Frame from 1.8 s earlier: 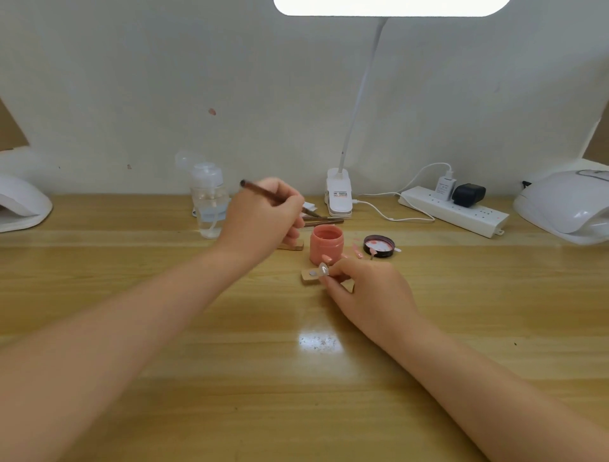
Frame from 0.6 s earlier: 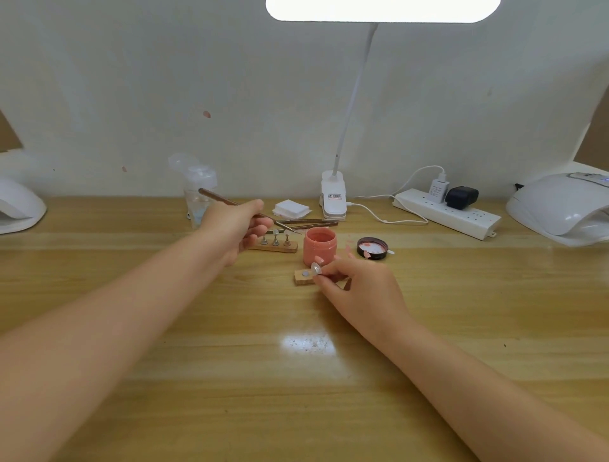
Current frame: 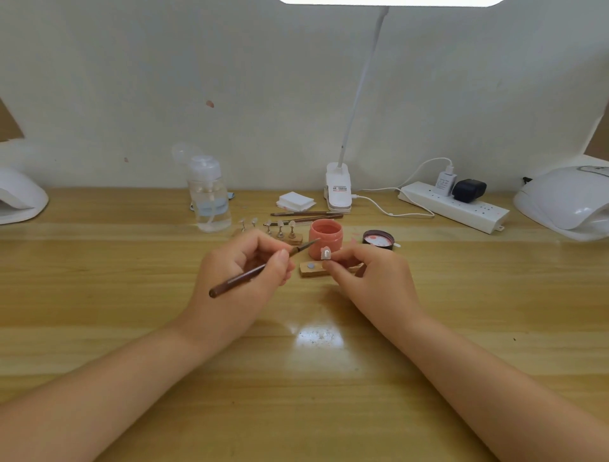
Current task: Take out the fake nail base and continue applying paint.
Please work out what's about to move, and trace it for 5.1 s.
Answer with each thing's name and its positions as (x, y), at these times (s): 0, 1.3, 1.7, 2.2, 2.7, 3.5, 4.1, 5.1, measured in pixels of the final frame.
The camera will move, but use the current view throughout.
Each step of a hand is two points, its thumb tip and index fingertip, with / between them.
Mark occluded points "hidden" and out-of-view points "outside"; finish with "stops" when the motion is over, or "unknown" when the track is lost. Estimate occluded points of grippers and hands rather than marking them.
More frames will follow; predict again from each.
brown-handled nail brush: (264, 268) (269, 276) (265, 233) (309, 185) (294, 186) (247, 221) (278, 280) (276, 289)
left hand: (288, 255)/(293, 256) (292, 262)/(298, 265) (282, 225)/(286, 233) (309, 188)/(311, 199) (301, 192)/(305, 197) (267, 207)/(271, 213) (297, 271)/(308, 255) (294, 278)/(311, 273)

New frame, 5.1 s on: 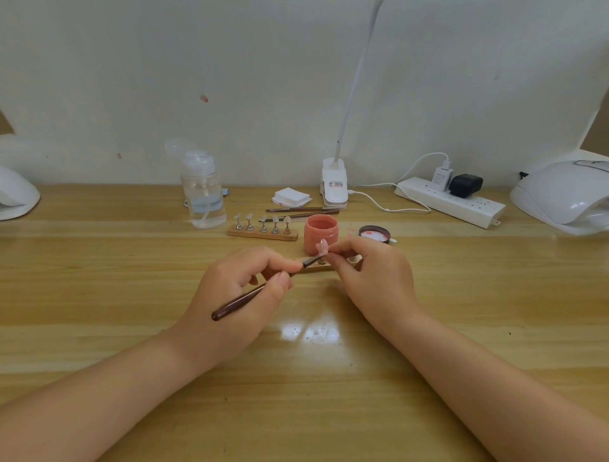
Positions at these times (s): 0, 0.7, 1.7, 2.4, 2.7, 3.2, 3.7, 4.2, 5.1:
brown-handled nail brush: (269, 285) (253, 267) (266, 287) (266, 280) (254, 265) (253, 277) (265, 270) (269, 284) (268, 268)
left hand: (288, 273)/(305, 268) (265, 253)/(286, 252) (285, 272)/(302, 269) (287, 267)/(303, 260) (268, 251)/(289, 250) (270, 262)/(290, 264) (279, 259)/(297, 250) (288, 271)/(306, 261) (285, 260)/(299, 245)

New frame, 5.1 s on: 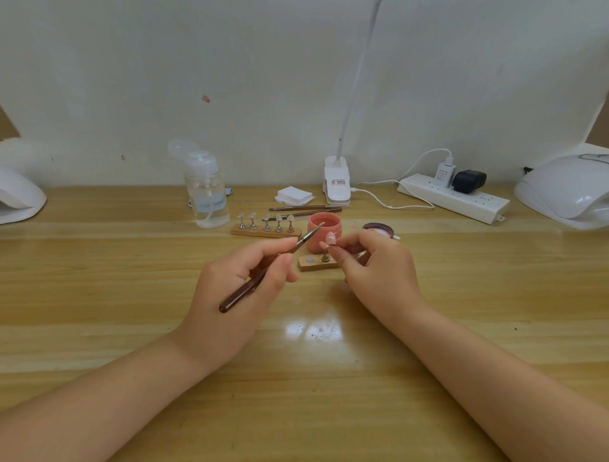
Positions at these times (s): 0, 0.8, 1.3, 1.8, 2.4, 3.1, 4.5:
brown-handled nail brush: (272, 266) (273, 284) (278, 274) (279, 279) (282, 274) (273, 270) (307, 180)
left hand: (289, 258)/(303, 242) (288, 275)/(304, 263) (295, 266)/(307, 252) (295, 272)/(308, 263) (296, 270)/(310, 257) (286, 262)/(300, 254) (308, 179)/(299, 191)

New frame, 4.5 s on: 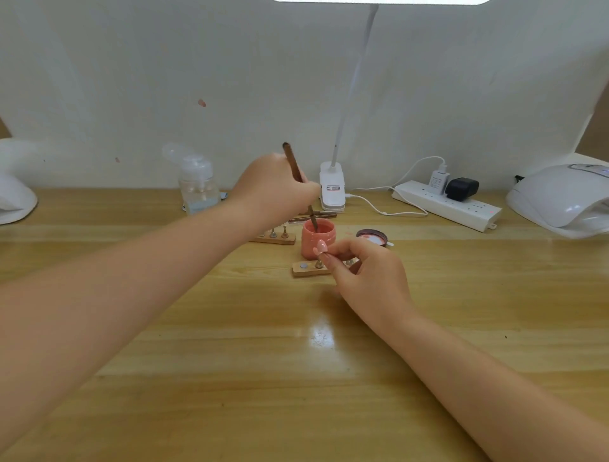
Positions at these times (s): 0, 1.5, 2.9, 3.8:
brown-handled nail brush: (302, 187) (244, 223) (258, 280) (259, 278)
left hand: (303, 185)/(294, 197) (256, 217)/(268, 215) (271, 267)/(288, 264) (274, 265)/(289, 262)

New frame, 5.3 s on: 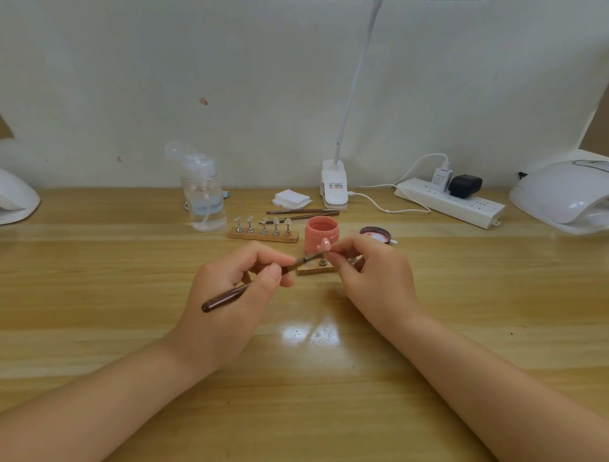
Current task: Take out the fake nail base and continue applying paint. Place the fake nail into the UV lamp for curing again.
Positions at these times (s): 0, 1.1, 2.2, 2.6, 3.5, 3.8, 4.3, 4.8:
brown-handled nail brush: (264, 280) (264, 240) (267, 240) (263, 239) (235, 228) (265, 218) (502, 224) (490, 232)
fake nail on a small metal holder: (325, 246) (330, 245) (323, 264) (323, 264) (306, 233) (371, 149) (583, 193) outside
wooden base with pink fake nails: (330, 265) (330, 265) (343, 266) (344, 268) (344, 239) (414, 177) (608, 223) outside
left hand: (278, 265)/(296, 262) (283, 235)/(290, 235) (278, 224)/(287, 230) (269, 225)/(279, 231) (238, 211)/(252, 217) (274, 198)/(288, 207) (512, 208)/(525, 217) (495, 218)/(509, 224)
right hand: (330, 253)/(328, 255) (325, 250)/(327, 254) (351, 256)/(381, 268) (368, 267)/(369, 245) (380, 249)/(385, 235) (466, 195)/(464, 183) outside outside

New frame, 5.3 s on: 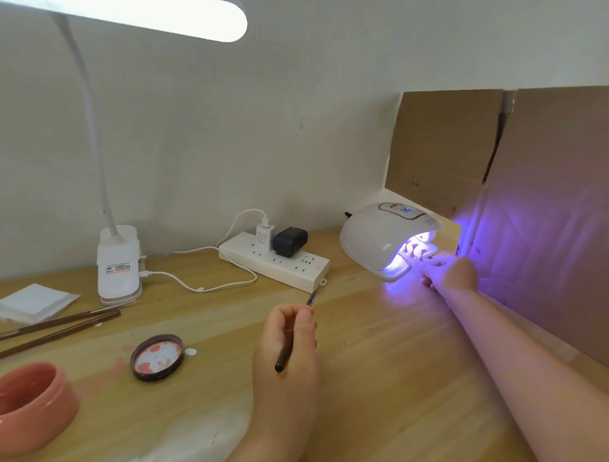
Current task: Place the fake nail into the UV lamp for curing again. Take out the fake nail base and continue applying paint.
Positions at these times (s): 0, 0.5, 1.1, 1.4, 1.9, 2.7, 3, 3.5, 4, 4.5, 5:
brown-handled nail brush: (296, 330) (289, 328) (289, 328) (292, 327) hidden outside outside hidden hidden outside hidden
right hand: (416, 263)/(421, 277) (420, 217)/(421, 227) (403, 215)/(400, 215) (381, 247)/(387, 227) outside outside/(9, 425) outside outside outside outside outside

